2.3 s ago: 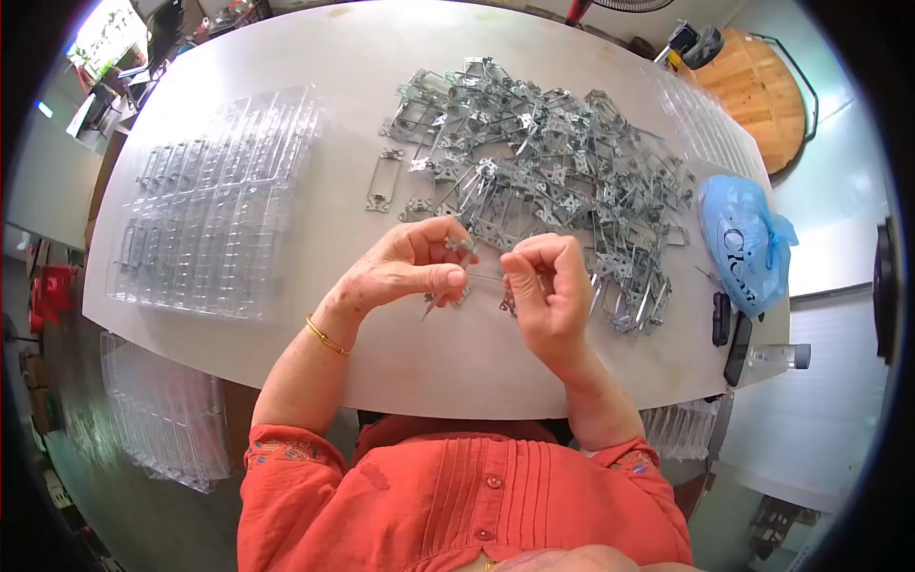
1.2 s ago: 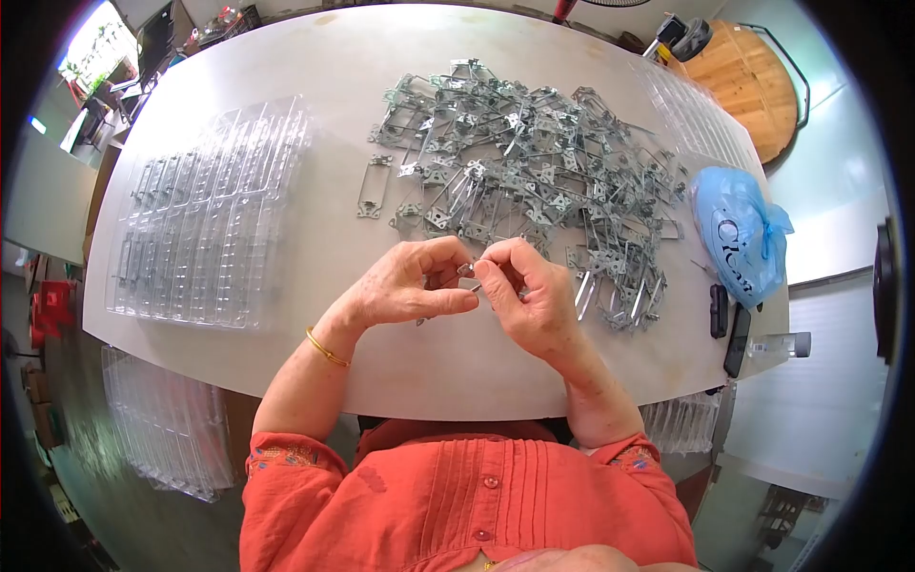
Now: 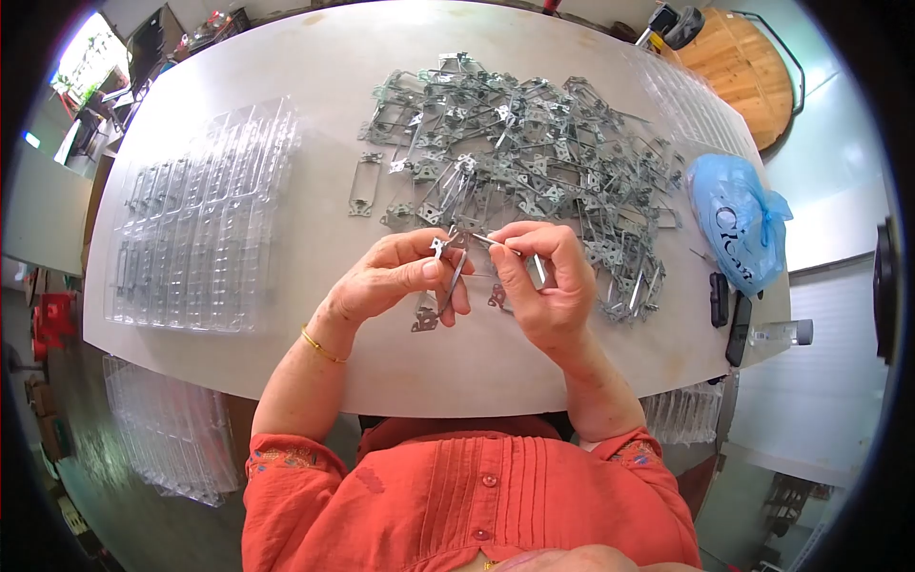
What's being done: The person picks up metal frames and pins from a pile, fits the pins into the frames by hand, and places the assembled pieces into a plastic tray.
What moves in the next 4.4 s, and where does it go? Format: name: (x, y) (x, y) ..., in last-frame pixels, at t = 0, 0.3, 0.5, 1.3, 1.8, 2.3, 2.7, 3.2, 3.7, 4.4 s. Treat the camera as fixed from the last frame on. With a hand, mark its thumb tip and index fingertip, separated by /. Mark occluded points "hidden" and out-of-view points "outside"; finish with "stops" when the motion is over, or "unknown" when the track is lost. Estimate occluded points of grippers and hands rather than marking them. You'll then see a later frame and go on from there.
rectangular metal frame: (439, 283) (446, 287) (449, 285) (452, 280) (458, 284) (459, 291) (465, 309) (453, 281) (455, 285) (423, 220)
left hand: (441, 264)/(467, 267) (447, 285)/(475, 275) (453, 283)/(477, 261) (464, 293)/(474, 249) (470, 305)/(479, 254) (470, 316)/(481, 277) (469, 331)/(492, 288) (454, 262)/(487, 250) (455, 275)/(481, 251) (439, 251)/(438, 197)
right hand: (498, 253)/(518, 246) (490, 257)/(507, 256) (490, 252)/(499, 255) (501, 240)/(490, 281) (493, 247)/(490, 275) (490, 266)/(486, 255) (490, 272)/(490, 264) (529, 253)/(551, 237) (497, 263)/(517, 256) (524, 249)/(539, 249)

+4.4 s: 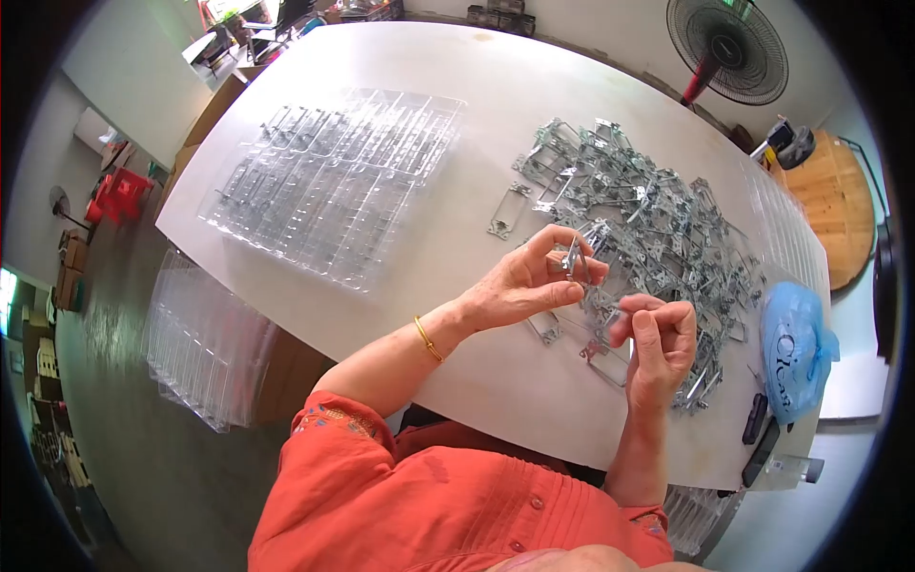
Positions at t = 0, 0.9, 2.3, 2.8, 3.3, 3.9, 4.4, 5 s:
rectangular metal frame: (575, 262) (588, 281) (587, 305) (584, 304) (581, 305) (582, 308) (573, 310) (638, 424)
left hand: (581, 292)/(590, 248) (583, 313)/(599, 252) (581, 281)/(576, 304) (583, 290)/(586, 309) (584, 300)/(585, 314) (585, 305)/(575, 321) (567, 319)/(559, 323) (624, 450)/(601, 432)
right hand: (644, 314)/(653, 318) (630, 303)/(632, 309) (640, 315)/(654, 311) (631, 310)/(648, 314) (632, 309)/(638, 322) (636, 304)/(623, 328) (628, 314)/(616, 295) (667, 473)/(659, 460)

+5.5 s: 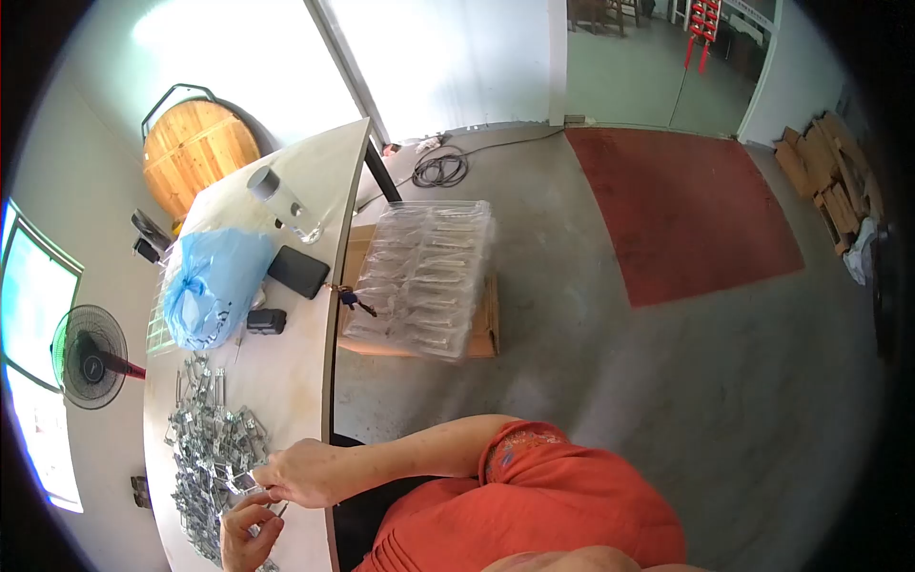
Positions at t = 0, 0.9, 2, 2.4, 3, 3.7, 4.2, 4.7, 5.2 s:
rectangular metal frame: (254, 493) (233, 506) outside outside outside outside outside outside outside
thin metal pin: hidden hidden (211, 563) (221, 565) outside (212, 571) outside (218, 571) (224, 565)
left hand: (283, 527)/(279, 524) (231, 513)/(244, 518) outside outside outside outside outside outside outside
right hand: (278, 499)/(283, 485) (227, 477)/(223, 469) (215, 562)/(206, 560) (222, 566)/(217, 563) outside (209, 568)/(206, 565) outside (213, 569)/(210, 566) (223, 564)/(223, 561)

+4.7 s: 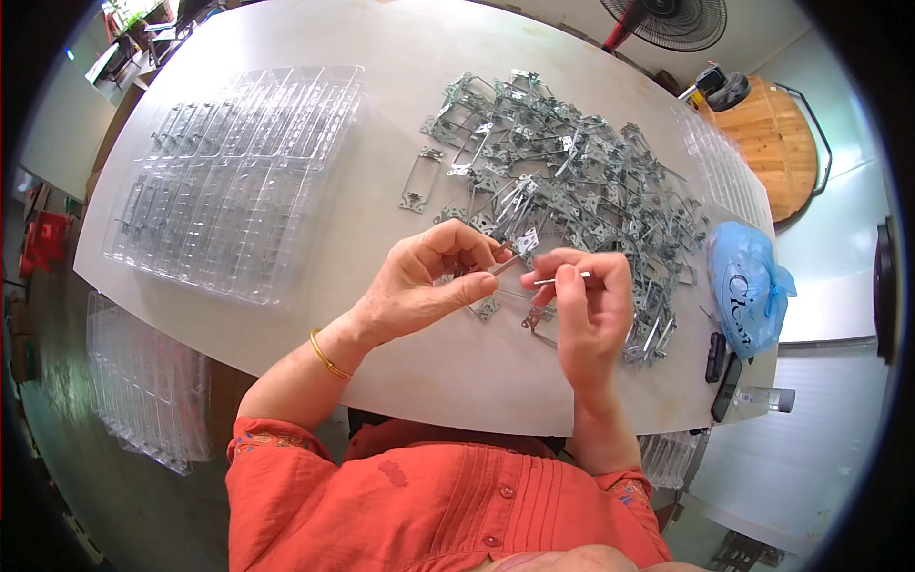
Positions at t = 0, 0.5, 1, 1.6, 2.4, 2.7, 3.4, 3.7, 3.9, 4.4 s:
rectangular metal frame: (497, 263) (494, 276) (498, 243) (489, 236) (171, 218) (178, 217) hidden hidden hidden hidden
thin metal pin: (560, 279) (541, 260) (548, 271) (555, 284) hidden hidden (581, 281) stops
left hand: (496, 280)/(494, 262) (496, 293)/(497, 258) (493, 274)/(506, 260) (484, 269)/(483, 261) (166, 229)/(167, 233) (174, 225)/(176, 227) (414, 275)/(418, 270) (460, 268)/(462, 259) (456, 253)/(454, 245) (427, 191)/(414, 189)
right hand: (566, 269)/(575, 266) (544, 261)/(554, 269) (577, 258)/(586, 267) (580, 266)/(578, 271) (495, 317)/(512, 317) (492, 319)/(509, 319) (602, 276)/(593, 277) (605, 278)/(601, 277) (608, 279)/(602, 278) (598, 278)/(595, 278)

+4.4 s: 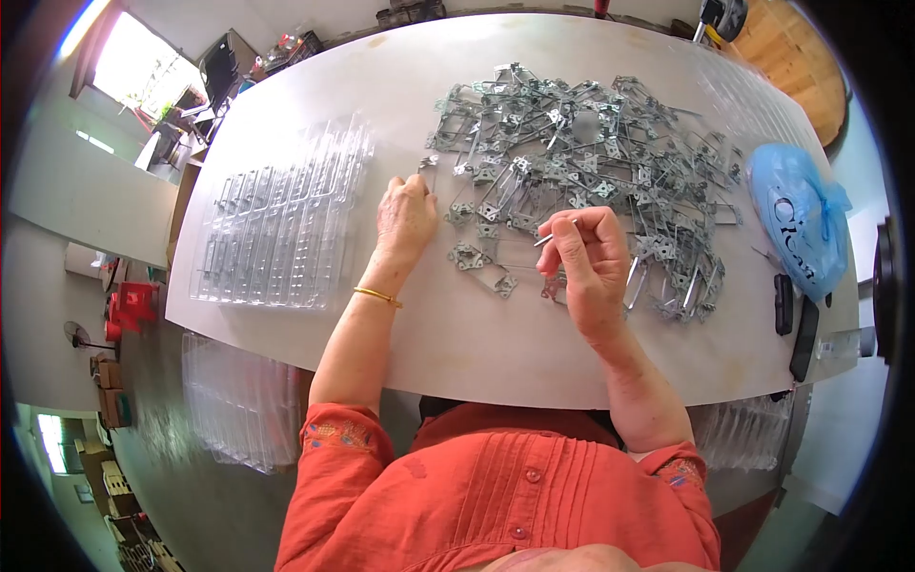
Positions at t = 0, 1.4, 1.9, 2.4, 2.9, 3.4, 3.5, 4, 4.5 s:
rectangular metal frame: (426, 177) (506, 250) (508, 258) (507, 264) (499, 261) (508, 249) (505, 248) (509, 260) (491, 256)
thin metal pin: (546, 239) (537, 225) (555, 220) (539, 230) (523, 228) (518, 229) (519, 229) (523, 238) (566, 234)
left hand: (434, 196)/(425, 197) (490, 237)/(503, 263) (486, 237)/(499, 254) (490, 259)/(510, 255) (501, 270)/(515, 246) (510, 274)/(505, 239) (510, 273)/(503, 238) (512, 285)/(507, 242) (473, 238)/(513, 233)
right hand: (563, 225)/(565, 227) (538, 233)/(547, 230) (563, 228)/(574, 214) (543, 243)/(559, 230) (536, 242)/(548, 236) (541, 231)/(539, 231) (539, 233)/(536, 228) (526, 243)/(525, 234) (557, 236)/(567, 218)

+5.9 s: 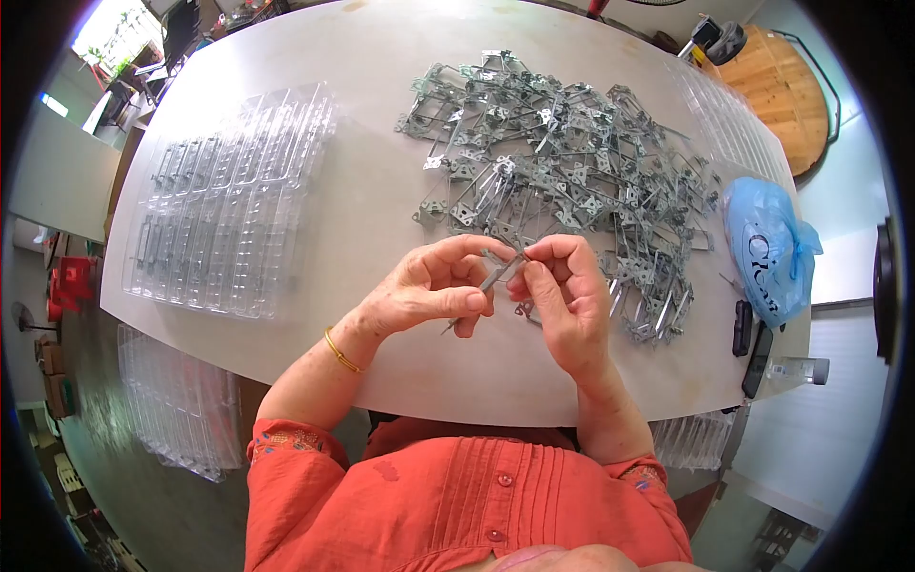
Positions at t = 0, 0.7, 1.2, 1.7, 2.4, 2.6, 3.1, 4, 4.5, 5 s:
rectangular metal frame: (486, 287) (482, 320) (493, 321) (476, 290) (480, 291) (478, 282) (450, 237) (483, 257) (479, 252) (485, 261)
thin metal pin: (522, 250) (534, 312) (530, 317) (537, 260) (502, 265) (504, 259) (516, 246) (536, 233) (529, 241) (527, 245)
left hand: (486, 299)/(509, 252) (483, 343)/(515, 302) (483, 348)/(507, 304) (470, 286)/(507, 272) (492, 311)/(505, 270) (487, 305)/(496, 260) (449, 255)/(461, 201) (459, 239)/(459, 268) (463, 250)/(468, 257) (478, 275)/(474, 280)
right hand: (534, 266)/(532, 254) (524, 279)/(521, 285) (528, 283)/(528, 292) (569, 262)/(576, 256) (518, 285)/(532, 273) (521, 289)/(528, 272) (528, 274)/(528, 264) (547, 257)/(550, 247) (538, 265)/(541, 261) (542, 260)/(539, 240)

